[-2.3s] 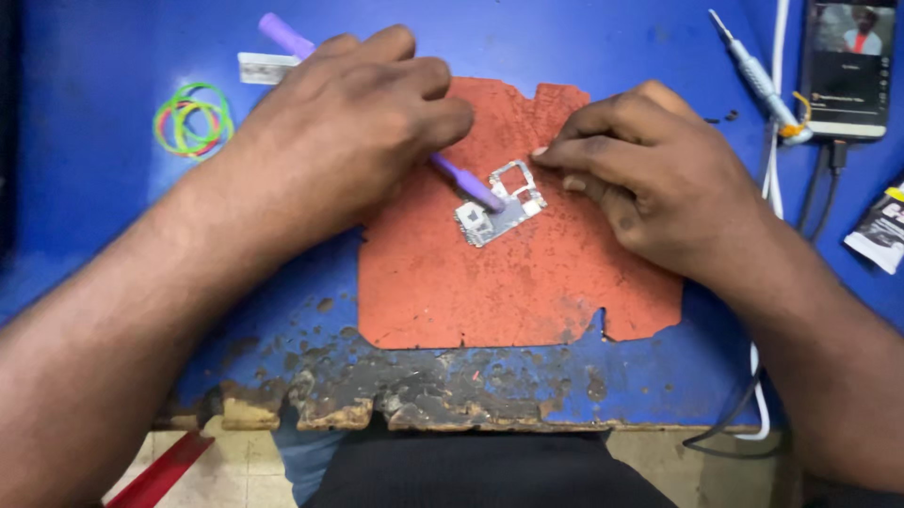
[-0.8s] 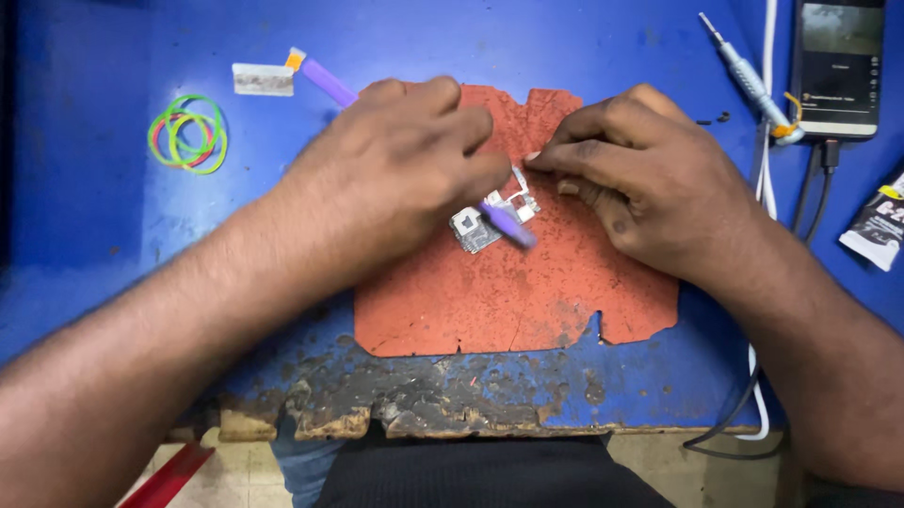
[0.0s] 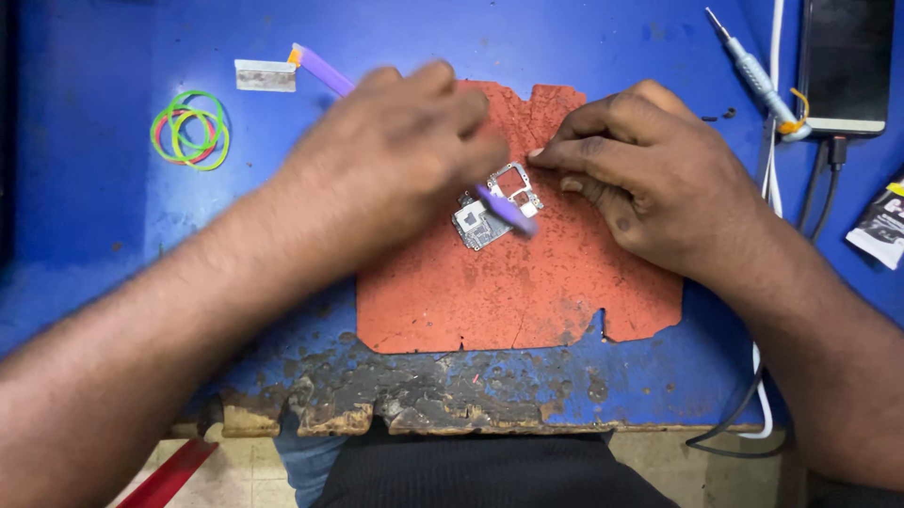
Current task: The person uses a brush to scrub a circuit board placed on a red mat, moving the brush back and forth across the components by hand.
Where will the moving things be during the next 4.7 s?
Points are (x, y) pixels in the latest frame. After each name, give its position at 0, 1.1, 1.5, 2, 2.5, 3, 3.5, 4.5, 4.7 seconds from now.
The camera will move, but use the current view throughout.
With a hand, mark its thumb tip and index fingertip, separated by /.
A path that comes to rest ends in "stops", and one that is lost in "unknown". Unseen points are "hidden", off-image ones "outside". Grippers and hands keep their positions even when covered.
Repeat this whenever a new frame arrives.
purple toothbrush: (492, 200) (480, 178) (498, 212) (496, 228) (484, 209) (464, 184) (456, 185) (444, 147) (462, 175)
small circuit board: (497, 210) (500, 209) (499, 211) (504, 211) (502, 209) (503, 208) (505, 207) (503, 183) (504, 177)
left hand: (465, 171)/(460, 167) (453, 155)/(456, 146) (474, 179)/(482, 180) (466, 198)/(463, 200) (461, 183)/(463, 176) (429, 155)/(448, 148) (424, 156)/(443, 148) (419, 123)/(431, 120) (443, 140)/(460, 139)
right hand: (576, 182)/(542, 160) (571, 182)/(543, 155) (569, 179)/(546, 154) (571, 184)/(548, 156) (571, 179)/(546, 157) (570, 184)/(544, 158) (569, 183)/(551, 160) (560, 170)/(538, 119) (557, 183)/(531, 99)

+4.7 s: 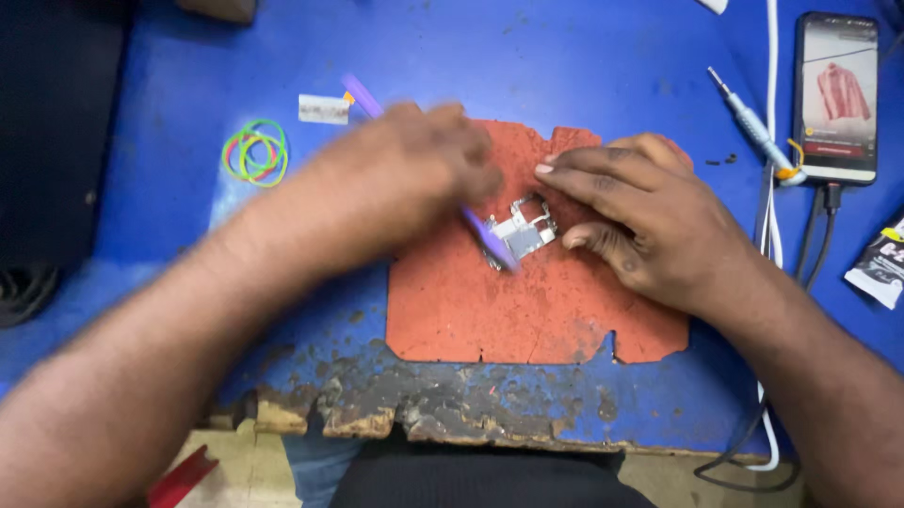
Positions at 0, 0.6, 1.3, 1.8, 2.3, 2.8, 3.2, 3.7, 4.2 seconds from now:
purple toothbrush: (482, 231) (485, 196) (484, 204) (483, 201) (487, 205) (490, 207) (507, 232) (511, 243) (500, 225)
small circuit board: (520, 234) (527, 230) (526, 234) (525, 241) (523, 245) (521, 248) (516, 252) (517, 254) (530, 269)
left hand: (466, 201)/(481, 200) (454, 165)/(464, 164) (451, 172)/(468, 169) (453, 171)/(470, 167) (449, 176)/(472, 170) (452, 184)/(468, 178) (485, 206)/(493, 201) (490, 217)/(502, 216) (469, 202)/(471, 196)
right hand: (568, 241)/(545, 169) (565, 269)/(541, 189) (562, 263)/(537, 186) (614, 210)/(577, 202) (616, 220)/(592, 218) (613, 231)/(599, 243) (610, 236)/(602, 244) (607, 232)/(599, 246) (604, 230)/(593, 247)

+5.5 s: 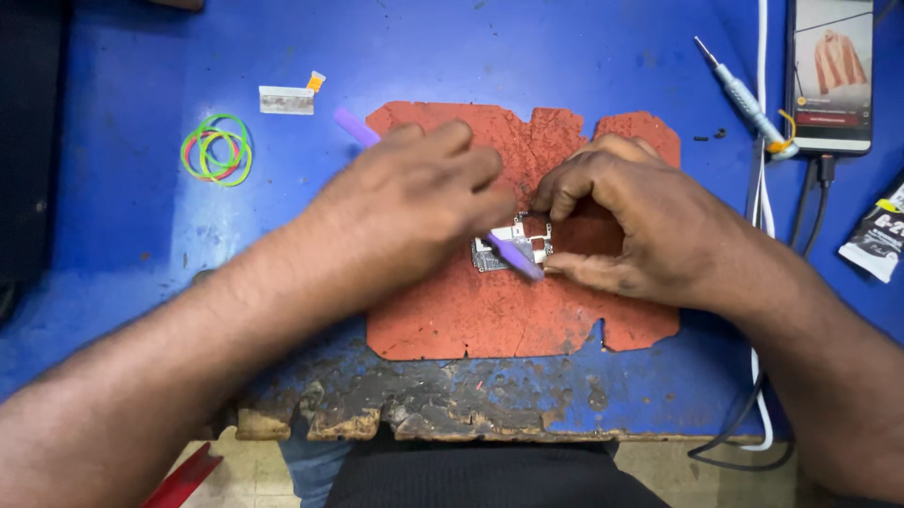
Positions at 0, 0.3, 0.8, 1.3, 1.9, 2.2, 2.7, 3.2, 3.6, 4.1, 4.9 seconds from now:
purple toothbrush: (503, 247) (490, 221) (493, 221) (491, 211) (496, 222) (512, 242) (492, 221) (473, 217) (484, 258) (486, 265) (493, 256)
left hand: (469, 212)/(476, 211) (455, 200)/(466, 190) (455, 195)/(467, 186) (466, 188)/(460, 180) (456, 205)/(467, 192) (467, 217)/(489, 208) (464, 202)/(464, 193) (441, 191)/(440, 185) (459, 219)/(468, 220) (459, 227)/(472, 226) (454, 217)/(485, 212)

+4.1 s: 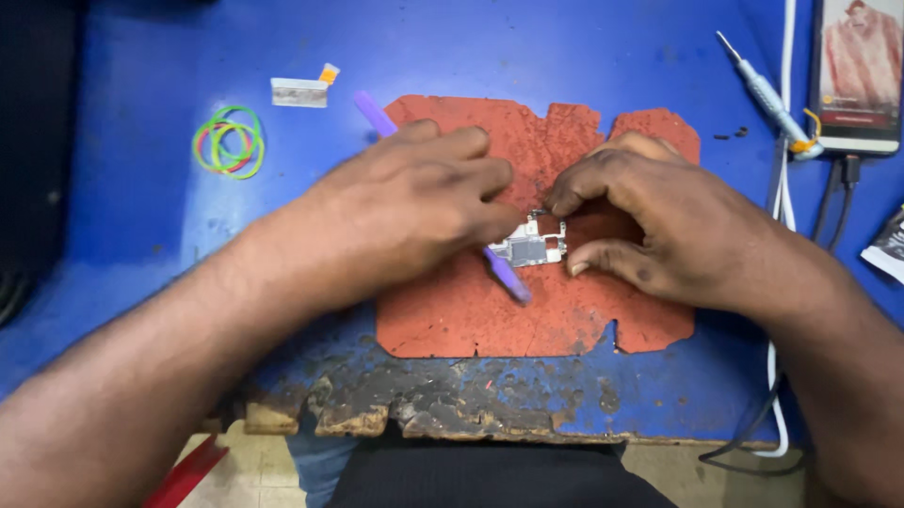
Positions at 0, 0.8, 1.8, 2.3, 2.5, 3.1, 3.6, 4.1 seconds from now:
purple toothbrush: (497, 264) (504, 256) (522, 248) (524, 249) (503, 215) (520, 252) stops
left hand: (470, 226)/(483, 224) (466, 215)/(497, 210) (481, 219)/(488, 219) (480, 217)/(499, 221) (475, 200)/(476, 190) (479, 228)/(490, 226) (479, 226)/(494, 221) (496, 232)/(496, 229)

